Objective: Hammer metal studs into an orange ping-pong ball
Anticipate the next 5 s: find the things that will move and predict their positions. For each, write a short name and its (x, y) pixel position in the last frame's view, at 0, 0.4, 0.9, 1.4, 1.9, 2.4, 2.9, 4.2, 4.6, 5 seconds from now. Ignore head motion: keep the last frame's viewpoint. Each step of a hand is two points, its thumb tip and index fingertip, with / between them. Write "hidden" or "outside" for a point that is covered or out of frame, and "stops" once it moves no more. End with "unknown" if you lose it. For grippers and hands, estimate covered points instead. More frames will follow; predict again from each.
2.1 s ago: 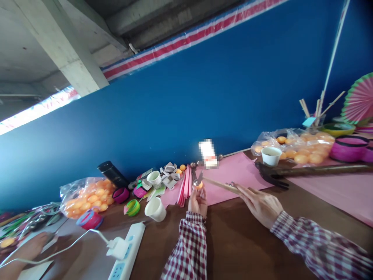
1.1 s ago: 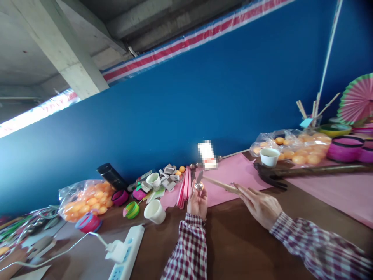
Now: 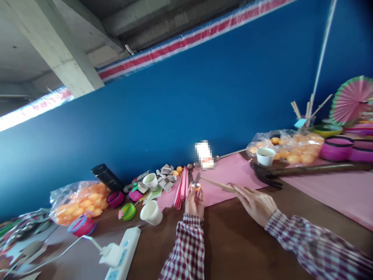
small wooden-handled hammer: (221, 185) (243, 162) (242, 173) (244, 173) (244, 174) (252, 178) stops
orange ping-pong ball with metal studs: (196, 187) (197, 186) (198, 186) (202, 188) (205, 189) (207, 190) (209, 189) (214, 189) stops
left hand: (193, 188)/(192, 184) (195, 188)/(194, 185) (196, 188)/(196, 185) (200, 189)/(199, 183) (202, 189)/(201, 184) (205, 189)/(204, 184) (206, 190)/(204, 184) (212, 191)/(210, 185) (214, 192)/(210, 184) (214, 193)/(211, 186)
right hand: (240, 194)/(232, 181) (256, 177)/(250, 167) (259, 184)/(249, 176) (259, 184)/(250, 179) (257, 186)/(247, 178) (235, 185)/(231, 185) (234, 183)/(232, 184) (223, 190)/(222, 190) stops

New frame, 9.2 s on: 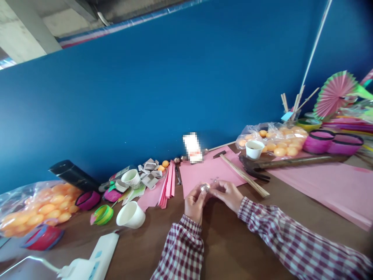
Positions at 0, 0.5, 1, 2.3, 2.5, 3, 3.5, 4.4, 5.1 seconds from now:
small wooden-handled hammer: (242, 173) (242, 173) (242, 173) (242, 173) (242, 173) (242, 173) (242, 173) (235, 169) (227, 179)
orange ping-pong ball with metal studs: (205, 188) (205, 188) (206, 190) (209, 189) (208, 190) (211, 191) (210, 190) (185, 186) (184, 185)
left hand: (205, 191)/(203, 183) (206, 191)/(204, 182) (206, 190)/(207, 183) (204, 191)/(205, 188) (205, 192)/(206, 188) (207, 193)/(212, 188) (208, 193)/(209, 184) (181, 184)/(182, 180) (180, 184)/(180, 179)
right hand: (210, 190)/(211, 191) (210, 191)/(210, 186) (210, 194)/(207, 184) (209, 195)/(205, 182) (209, 196)/(205, 182) (210, 195)/(205, 186) (210, 193)/(206, 182) (243, 174)/(236, 173) unknown

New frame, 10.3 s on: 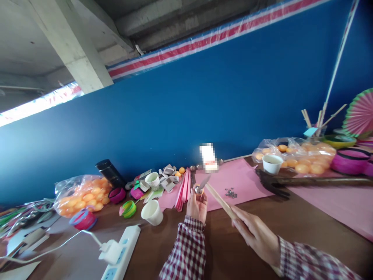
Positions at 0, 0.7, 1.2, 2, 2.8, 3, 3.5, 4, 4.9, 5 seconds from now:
small wooden-handled hammer: (226, 206) (226, 206) (227, 204) (225, 204) (226, 205) (225, 206) (228, 203) (227, 205) (244, 182) (251, 180)
right hand: (237, 220)/(229, 204) (237, 222)/(228, 205) (238, 221)/(228, 203) (236, 220)/(227, 202) (237, 221)/(228, 205) (237, 221)/(228, 205) (237, 218)/(228, 203) (237, 220)/(228, 203) (255, 195)/(248, 183) (262, 193)/(255, 183)

